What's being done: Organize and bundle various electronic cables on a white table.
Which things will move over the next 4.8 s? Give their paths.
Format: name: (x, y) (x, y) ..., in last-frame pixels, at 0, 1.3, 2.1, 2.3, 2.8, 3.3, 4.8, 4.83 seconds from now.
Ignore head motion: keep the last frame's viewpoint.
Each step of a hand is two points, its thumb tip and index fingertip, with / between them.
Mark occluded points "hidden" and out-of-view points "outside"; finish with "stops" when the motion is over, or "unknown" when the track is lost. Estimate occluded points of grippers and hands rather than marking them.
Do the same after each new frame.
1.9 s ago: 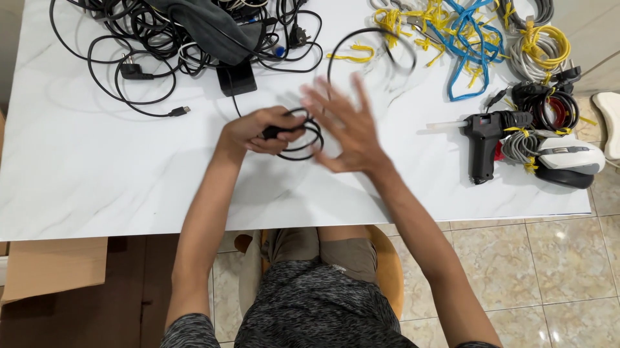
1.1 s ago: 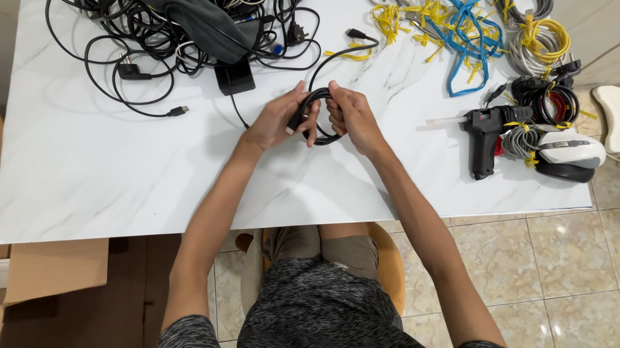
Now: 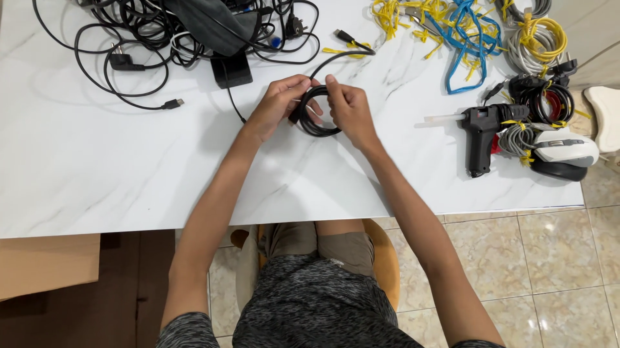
black cable with connectors: (319, 110) (307, 75) (313, 98) (313, 96) (292, 70) (316, 79) (320, 115) (319, 113)
left hand: (307, 81)/(320, 90) (266, 62)/(286, 92) (313, 82)/(319, 83) (289, 65)/(282, 96) (246, 64)/(269, 88) (277, 65)/(304, 88) (307, 86)/(300, 111) (304, 84)/(298, 109)
right hand: (333, 76)/(336, 105) (341, 69)/(322, 82) (332, 77)/(324, 89) (333, 74)/(313, 80) (319, 94)/(307, 74) (336, 82)/(328, 92) (332, 77)/(325, 80) (332, 75)/(323, 83)

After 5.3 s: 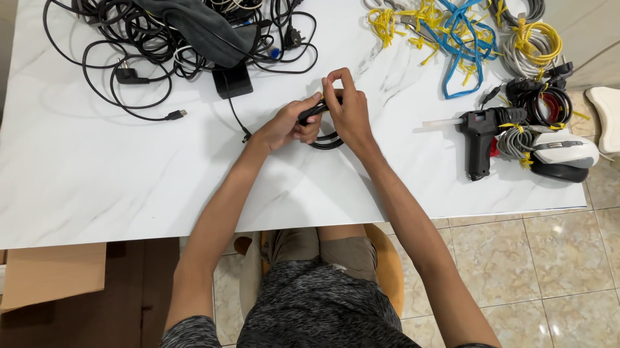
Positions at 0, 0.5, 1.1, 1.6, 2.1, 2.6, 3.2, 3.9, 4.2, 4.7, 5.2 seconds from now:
black cable with connectors: (325, 121) (310, 109) (293, 86) (297, 87) (301, 84) (296, 84) (291, 83) (301, 77) (302, 75) (296, 74) (291, 72)
yellow plastic tie string: (320, 114) (320, 114) (320, 114) (320, 114) (320, 114) (320, 114) (323, 108) (342, 94) (338, 91) (325, 101) (312, 93)
left hand: (317, 91)/(304, 118) (294, 80)/(286, 106) (266, 61)/(269, 89) (271, 60)/(274, 88) (276, 57)/(277, 87) (270, 59)/(274, 88) (262, 62)/(268, 90) (279, 66)/(293, 94) (302, 79)/(303, 100) (309, 84)/(294, 92) (306, 81)/(293, 93)
right hand: (325, 81)/(331, 84) (329, 82)/(315, 81) (323, 95)/(328, 85) unknown

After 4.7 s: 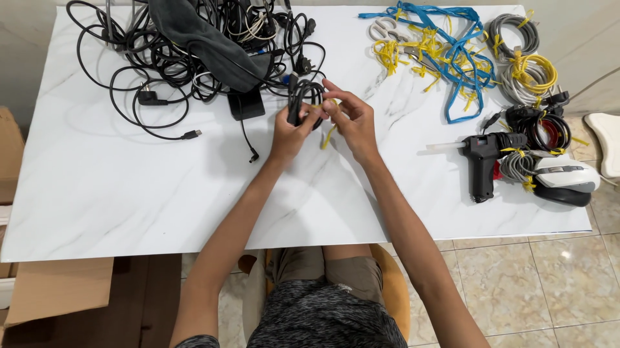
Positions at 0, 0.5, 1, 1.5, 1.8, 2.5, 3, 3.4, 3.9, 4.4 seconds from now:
black cable with connectors: (305, 101) (301, 99) (302, 98) (288, 93) (287, 96) (304, 104) (319, 106) (323, 110) (314, 113) (293, 114)
yellow plastic tie string: (331, 126) (320, 118) (321, 123) (320, 104) (311, 114) (325, 117) (335, 119) (326, 112) (328, 119) (310, 116)
yellow plastic string strip: hidden hidden hidden (363, 112) (365, 104) (369, 83) (387, 80) stops
left hand: (317, 109)/(302, 117) (314, 107)/(301, 118) (321, 112)/(315, 115) (306, 101)/(305, 108) (304, 102)/(295, 115) (287, 94)/(298, 119) (312, 110)/(320, 129) (323, 114)/(322, 129) (318, 108)/(321, 97) (284, 91)/(290, 86)
right hand: (329, 101)/(325, 90) (324, 110)/(320, 103) (328, 111)/(324, 111) (411, 77)/(412, 77) (445, 79)/(453, 70) (382, 80)/(410, 64) (327, 114)/(337, 102) (336, 108)/(341, 98) (331, 106)/(336, 96) (318, 119)/(319, 99)

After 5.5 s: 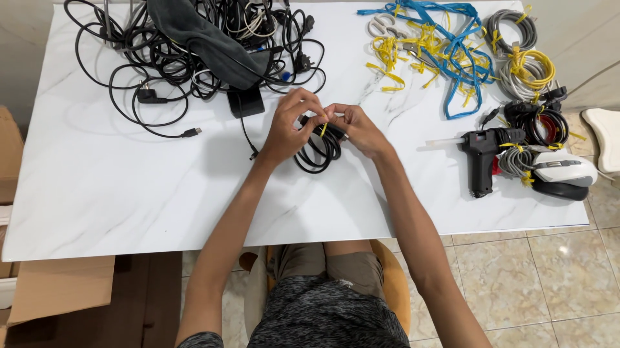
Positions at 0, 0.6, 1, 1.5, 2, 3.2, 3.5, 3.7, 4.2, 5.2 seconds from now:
black cable with connectors: (319, 143) (318, 131) (323, 133) (331, 118) (329, 131) (325, 134) (320, 125) (321, 127) (327, 114) (320, 128)
yellow plastic tie string: (324, 129) (321, 108) (321, 117) (331, 105) (330, 107) (332, 116) (327, 108) (325, 115) (322, 108) (317, 120)
left hand: (325, 117)/(320, 117) (318, 103)/(319, 101) (322, 107)/(320, 105) (327, 117)/(325, 104) (320, 111)/(323, 108) (324, 116)/(324, 118) (322, 113)/(322, 97) (322, 116)/(321, 116) (312, 102)/(312, 104) (311, 108)/(311, 111)
right hand: (325, 117)/(325, 123) (326, 111)/(325, 107) (324, 114)/(326, 107) (334, 104)/(332, 98) (333, 107)/(330, 102) (332, 120)/(335, 104) (333, 112)/(334, 104) (334, 116)/(333, 109) (336, 111)/(333, 105) (326, 117)/(332, 119)

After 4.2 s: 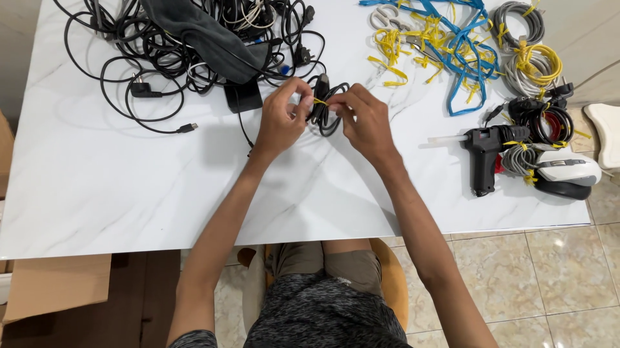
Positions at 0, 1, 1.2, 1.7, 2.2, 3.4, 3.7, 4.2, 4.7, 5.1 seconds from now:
black cable with connectors: (325, 108) (319, 123) (313, 128) (316, 132) (316, 132) (315, 127) (317, 127) (316, 126) (316, 132) (314, 138)
yellow plastic tie string: (321, 102) (316, 114) (312, 115) (316, 118) (312, 128) (318, 124) (313, 117) (308, 112) (306, 119) (307, 120)
left hand: (310, 95)/(310, 97) (309, 102)/(309, 105) (305, 99)/(305, 103) (303, 99)/(309, 104) (293, 105)/(298, 116) (322, 106)/(317, 108) (308, 100)/(306, 107) (302, 96)/(301, 102) (298, 96)/(295, 106) (294, 96)/(294, 107)
right hand: (335, 105)/(332, 99) (325, 112)/(331, 114) (324, 112)/(328, 115) (320, 120)/(332, 110) (314, 135)/(313, 116) (324, 123)/(326, 114) (312, 125)/(325, 103) (322, 127)/(317, 120) (327, 134)/(317, 128) (326, 123)/(317, 116)

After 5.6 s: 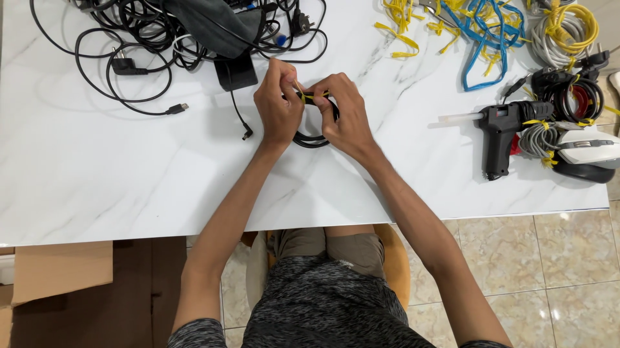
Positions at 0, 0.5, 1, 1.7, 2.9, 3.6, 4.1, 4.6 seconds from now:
yellow plastic tie string: (303, 96) (331, 86) (322, 86) (310, 100) (314, 82) (320, 91) (321, 87) (320, 82)
left hand: (288, 69)/(290, 78) (309, 104)/(315, 111) (312, 82)/(310, 84) (315, 79)/(294, 59) (309, 79)/(309, 83) (321, 94)/(313, 92) (319, 86)/(314, 84) (317, 86)/(314, 81)
right hand: (321, 99)/(318, 93) (328, 81)/(328, 85) (327, 81)/(329, 82) (318, 96)/(308, 71) (325, 91)/(321, 81) (334, 93)/(327, 87) (329, 90)/(320, 74) (326, 86)/(326, 74)

